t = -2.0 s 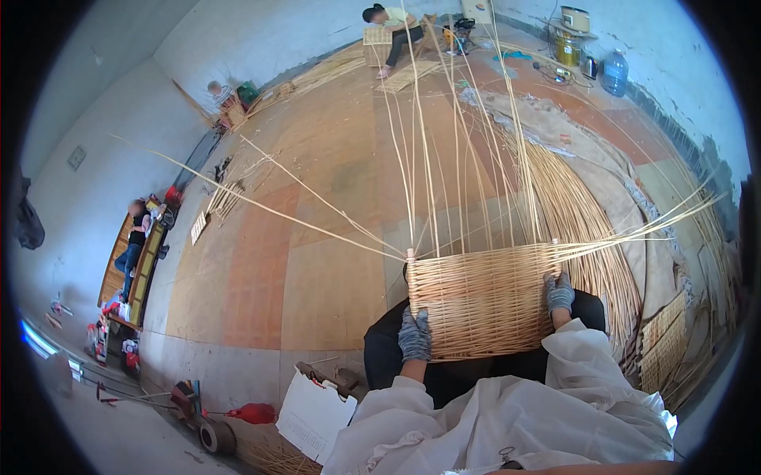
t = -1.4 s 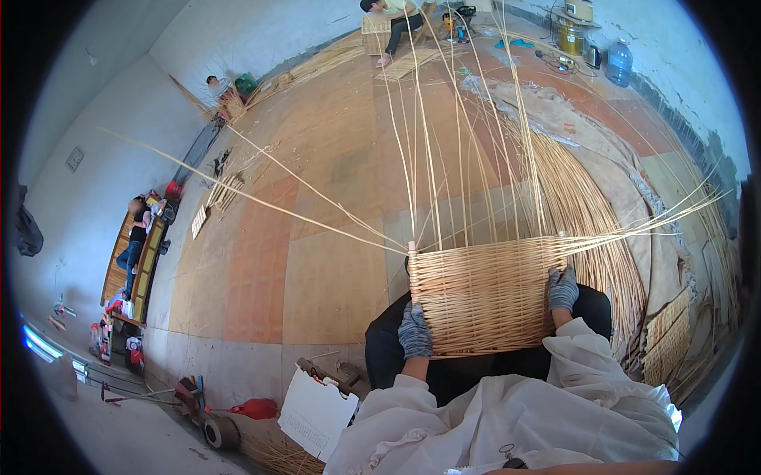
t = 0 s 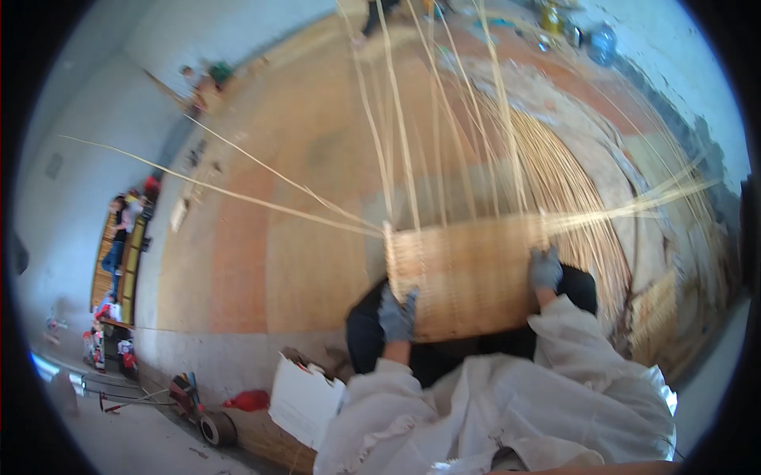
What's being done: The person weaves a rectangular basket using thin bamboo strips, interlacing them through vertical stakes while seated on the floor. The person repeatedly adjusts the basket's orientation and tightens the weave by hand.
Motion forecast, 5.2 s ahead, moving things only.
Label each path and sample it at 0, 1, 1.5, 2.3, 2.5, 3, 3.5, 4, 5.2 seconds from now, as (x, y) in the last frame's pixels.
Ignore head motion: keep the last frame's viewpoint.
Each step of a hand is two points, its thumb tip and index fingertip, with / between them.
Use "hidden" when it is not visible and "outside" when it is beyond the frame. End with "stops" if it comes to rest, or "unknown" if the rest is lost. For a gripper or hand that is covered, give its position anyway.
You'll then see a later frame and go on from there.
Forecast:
woven wicker basket: (467, 278) (460, 279) (461, 272) (461, 271) (466, 272) (448, 283) (454, 277) (464, 276) (467, 263)
left hand: (415, 291)/(394, 284) (397, 245)/(392, 234) (429, 249)/(409, 235) (527, 236)/(514, 218) (521, 235)/(511, 213) (410, 250)/(392, 238) (412, 248)/(395, 237) (425, 245)/(415, 229) (535, 233)/(525, 208)
right hand: (530, 251)/(547, 244) (436, 217)/(434, 217) (463, 197)/(464, 192) (523, 185)/(522, 174) (562, 216)/(567, 202) (433, 206)/(431, 203) (468, 232)/(455, 224) (467, 207)/(457, 208) (557, 204)/(566, 187)

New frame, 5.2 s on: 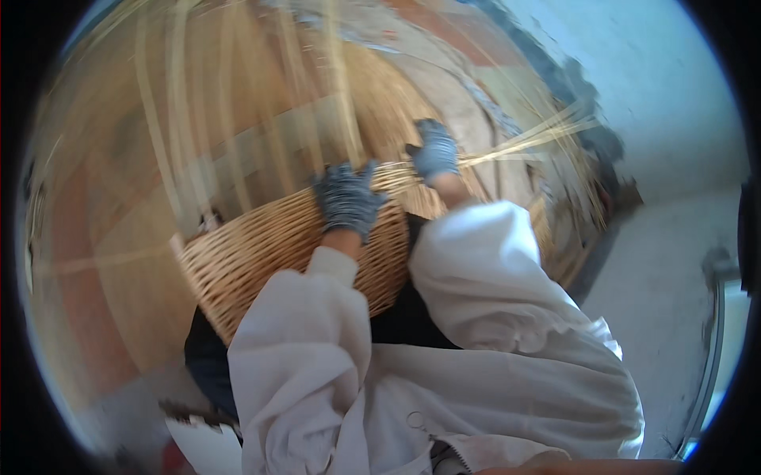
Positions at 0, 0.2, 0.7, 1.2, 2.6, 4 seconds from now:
woven wicker basket: (297, 243) (312, 262) (289, 271) (284, 271) (283, 281) (299, 263)
left hand: (384, 193)/(367, 161) (276, 239)/(242, 219) (217, 239)/(209, 225) (234, 235)/(208, 224) (231, 246)/(217, 239) (267, 224)/(240, 206)
right hand: (410, 148)/(423, 127) (398, 177)/(398, 165) (179, 247)/(182, 237) (238, 141)/(242, 123) (194, 265)/(185, 256) (301, 151)/(302, 137)

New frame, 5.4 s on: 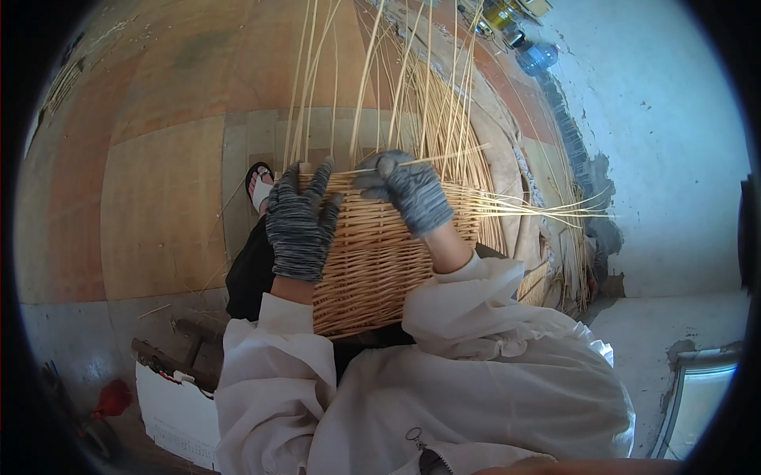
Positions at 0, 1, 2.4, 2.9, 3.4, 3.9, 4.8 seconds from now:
woven wicker basket: (375, 252) (391, 246) (561, 300) (446, 243) (476, 187) (478, 212) (425, 281)
left hand: (343, 200)/(316, 164) (296, 170)/(279, 163) (547, 398)/(588, 363) (561, 384)/(601, 352) (583, 229)/(598, 185) (437, 142)/(400, 100) (456, 187)/(444, 157)
right hand: (366, 177)/(361, 166) (463, 222)/(459, 224) (590, 232)/(588, 213) (568, 177)/(561, 168) (567, 174)/(552, 168) (567, 145)/(547, 146) (470, 222)/(464, 208)

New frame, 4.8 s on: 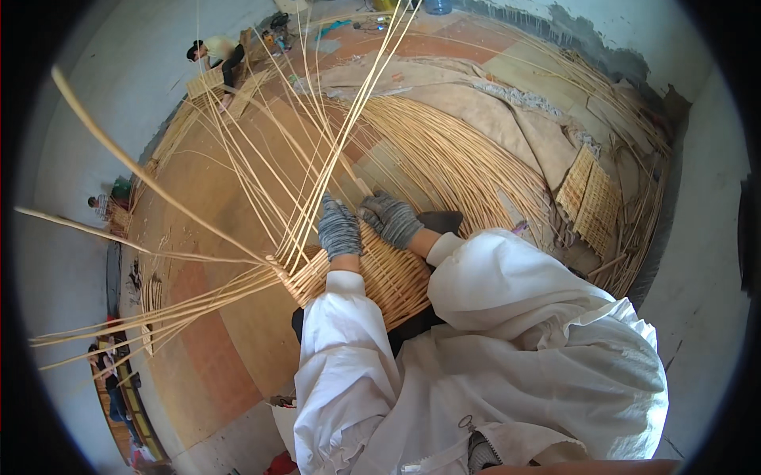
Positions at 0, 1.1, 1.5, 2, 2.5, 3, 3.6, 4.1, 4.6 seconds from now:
woven wicker basket: (375, 271) (366, 282) (369, 276) (366, 279) stops
left hand: (340, 204)/(324, 196) (362, 351)/(350, 344) (356, 349)/(350, 342) (315, 298)/(297, 287) (335, 300)/(307, 287) (320, 294)/(295, 283) (307, 261)/(301, 258) (314, 260)/(290, 243) (317, 261)/(299, 249)
right hand: (360, 217)/(362, 208) (374, 207)/(370, 202) (379, 205)/(374, 200) (381, 208)/(376, 205) (376, 221)/(373, 211) (378, 227)/(377, 211) (325, 229)/(312, 229) (335, 229)/(333, 223) (281, 199)/(281, 196)

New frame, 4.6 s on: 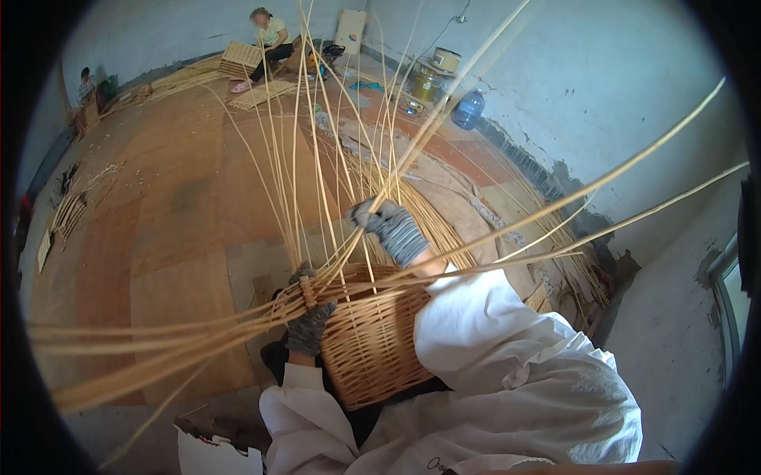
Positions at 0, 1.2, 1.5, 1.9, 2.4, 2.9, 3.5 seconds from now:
left hand: (325, 297)/(307, 275) (344, 284)/(334, 285) (356, 276)/(337, 283) (355, 269)/(321, 265) (414, 302)/(390, 282) (319, 313)/(294, 301) (336, 300)/(311, 280)
right hand: (353, 217)/(349, 214) (413, 270)/(399, 266) (365, 206)/(367, 186) (425, 243)/(417, 243) (427, 261)/(426, 261) (340, 308)/(340, 299) (311, 294)/(314, 284)

